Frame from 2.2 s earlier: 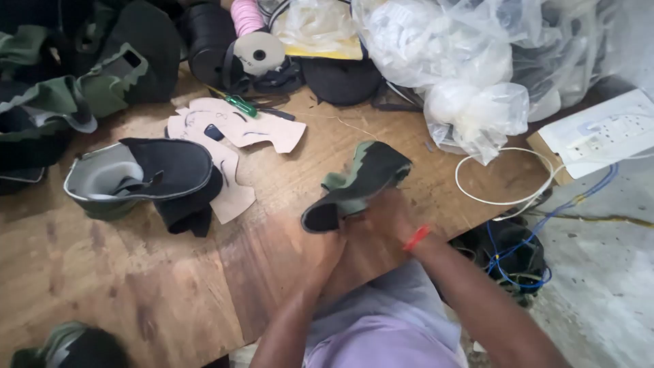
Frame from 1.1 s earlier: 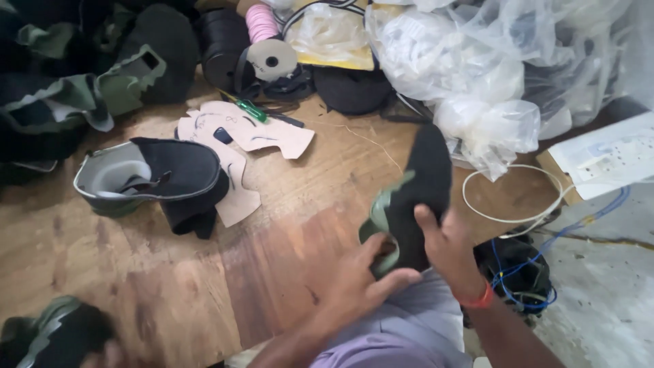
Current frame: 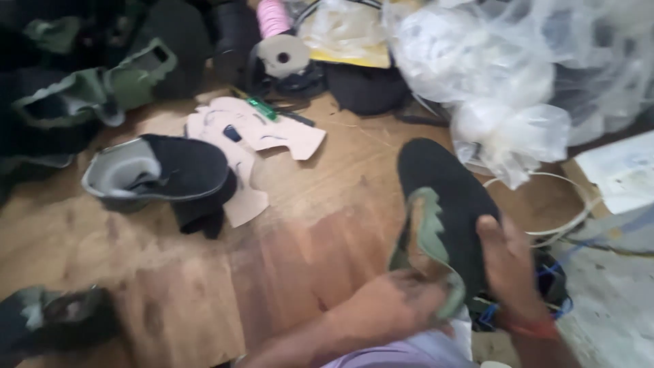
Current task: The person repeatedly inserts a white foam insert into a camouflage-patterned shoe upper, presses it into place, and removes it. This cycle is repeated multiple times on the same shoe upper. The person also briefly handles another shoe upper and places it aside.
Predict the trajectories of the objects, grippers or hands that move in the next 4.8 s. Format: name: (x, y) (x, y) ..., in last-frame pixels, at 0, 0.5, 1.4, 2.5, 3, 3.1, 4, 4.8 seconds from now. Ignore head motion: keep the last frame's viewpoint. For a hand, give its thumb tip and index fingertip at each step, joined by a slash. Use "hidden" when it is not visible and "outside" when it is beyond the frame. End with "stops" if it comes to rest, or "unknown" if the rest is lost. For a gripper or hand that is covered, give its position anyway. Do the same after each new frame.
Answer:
black and green shoe upper: (155, 172) (156, 174) (387, 223) (383, 256) (368, 188) (372, 173) (370, 161) (367, 164)
left hand: (444, 329)/(441, 282) (140, 164)/(106, 159) (283, 200)/(289, 189) (314, 194)/(326, 157) (341, 188)/(354, 188) (369, 243)/(381, 245) (354, 175)/(353, 166) (371, 213)/(369, 204)

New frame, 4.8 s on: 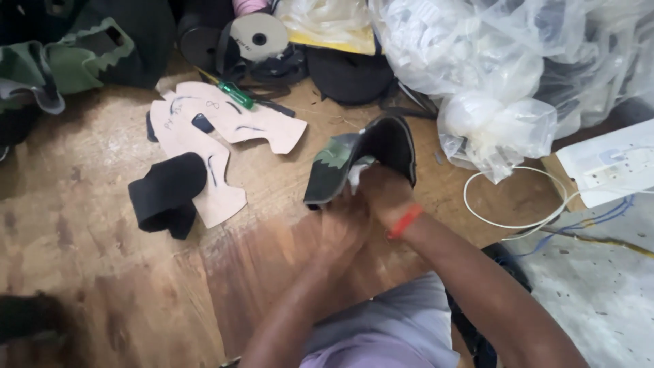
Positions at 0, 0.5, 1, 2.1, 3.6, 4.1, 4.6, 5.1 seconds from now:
black and green shoe upper: (360, 159) (371, 156) (377, 140) (377, 175) (363, 168) (374, 188) (371, 184) (369, 184)
left hand: (364, 209)/(361, 199) (372, 200)/(365, 188) (372, 200)/(364, 193) (380, 199)/(384, 175) (360, 200)/(349, 168) (387, 178)/(363, 146) (364, 186)/(365, 180) (367, 183)/(368, 180)
right hand: (365, 184)/(364, 181) (369, 155)/(360, 133) (365, 137)/(367, 132) (377, 199)/(362, 179) (383, 206)/(380, 193) (389, 209)/(384, 188) (388, 214)/(379, 189) (386, 220)/(378, 186)

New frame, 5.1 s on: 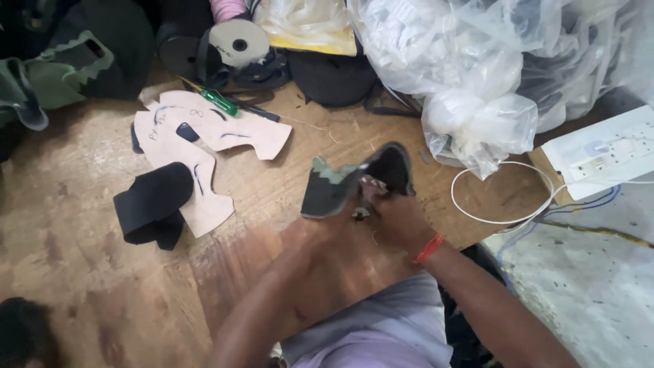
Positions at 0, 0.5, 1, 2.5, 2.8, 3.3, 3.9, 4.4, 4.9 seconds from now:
black and green shoe upper: (356, 182) (357, 196) (362, 181) (303, 183) (309, 189) (314, 194) (307, 192) (315, 196) (315, 191)
left hand: (353, 181)/(353, 178) (361, 202)/(372, 180) (352, 226)/(351, 217) (314, 187)/(315, 180) (326, 194)/(325, 173) (329, 190)/(327, 171) (326, 180)/(324, 171) (320, 206)/(327, 186) (320, 215)/(327, 194)
right hand: (374, 217)/(365, 184) (379, 220)/(367, 195) (371, 204)/(368, 193) (347, 191)/(341, 178) (352, 198)/(352, 190) (356, 197)/(351, 186) (353, 199)/(348, 192) (358, 219)/(350, 201) (337, 245)/(338, 195)

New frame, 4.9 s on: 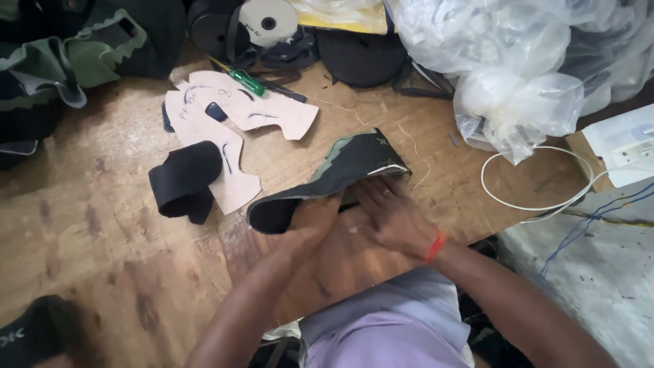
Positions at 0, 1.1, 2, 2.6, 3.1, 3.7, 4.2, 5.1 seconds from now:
black and green shoe upper: (332, 179) (345, 184) (339, 186) (370, 175) (391, 176) (394, 176) (389, 175) (402, 168)
left hand: (336, 204)/(342, 184) (353, 226)/(359, 205) (391, 216)/(388, 188) (354, 190)/(352, 175) (360, 187)/(356, 156) (363, 193)/(363, 180) (360, 207)/(365, 192) (397, 233)/(388, 188)
right hand: (353, 232)/(355, 183) (368, 202)/(367, 196) (386, 167)/(385, 143) (364, 203)/(354, 194) (382, 182)/(370, 159) (381, 175)/(375, 156) (387, 176)/(381, 160) (394, 185)/(388, 168)

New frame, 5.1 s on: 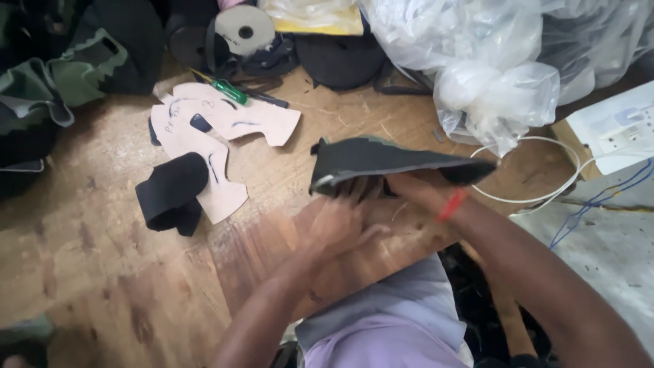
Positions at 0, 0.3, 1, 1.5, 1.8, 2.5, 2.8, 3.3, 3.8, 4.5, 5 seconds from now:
black and green shoe upper: (386, 166) (382, 177) (380, 178) (348, 171) (337, 184) (492, 230) hidden hidden hidden hidden hidden
black and green shoe upper: (106, 51) (106, 51) (106, 51) (106, 51) (106, 51) (106, 51) (106, 51) (93, 44) (98, 49) (382, 252) (362, 272)
left hand: (384, 231)/(372, 186) (377, 249)/(357, 218) (382, 263)/(375, 250) (329, 193)/(324, 176) (322, 201)/(319, 197) (429, 235)/(418, 205) (312, 139)/(308, 116) (133, 65)/(105, 40) (123, 66)/(116, 83) (375, 262)/(359, 263) (314, 179)/(297, 138)
right hand: (380, 183)/(374, 166) (358, 203)/(348, 189) (342, 211)/(340, 199) (365, 211)/(366, 164) (336, 236)/(347, 183) (335, 297)/(333, 288) (346, 250)/(347, 226) (347, 241)/(347, 221) (350, 235)/(348, 220) (414, 219)/(411, 187) (411, 224)/(390, 195)

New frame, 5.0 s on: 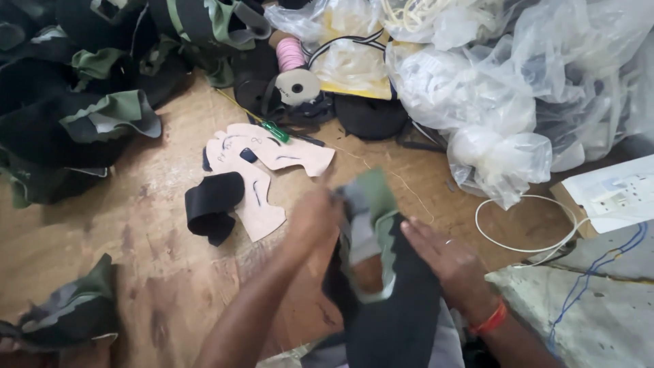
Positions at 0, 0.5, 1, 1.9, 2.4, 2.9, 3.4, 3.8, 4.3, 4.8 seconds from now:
black and green shoe upper: (383, 271) (351, 208) (340, 214) (370, 207) (345, 200) (378, 187) (364, 206) (368, 207) (378, 205) (385, 193)
left hand: (341, 206)/(330, 170) (396, 309)/(394, 301) (360, 243)/(361, 230) (361, 249)/(361, 244) (377, 251)/(367, 229) (376, 240)/(367, 211) (376, 239)/(368, 226) (387, 225)/(386, 199) (382, 236)/(382, 211) (378, 215)/(378, 210)
right hand: (425, 251)/(407, 222) (405, 219)/(386, 204) (331, 249)/(324, 236) (379, 226)/(385, 220) (341, 226)/(343, 221) (381, 200)/(384, 198) (370, 227)/(368, 231) (373, 218)/(367, 209) (383, 224)/(376, 204) (382, 241)/(372, 224)

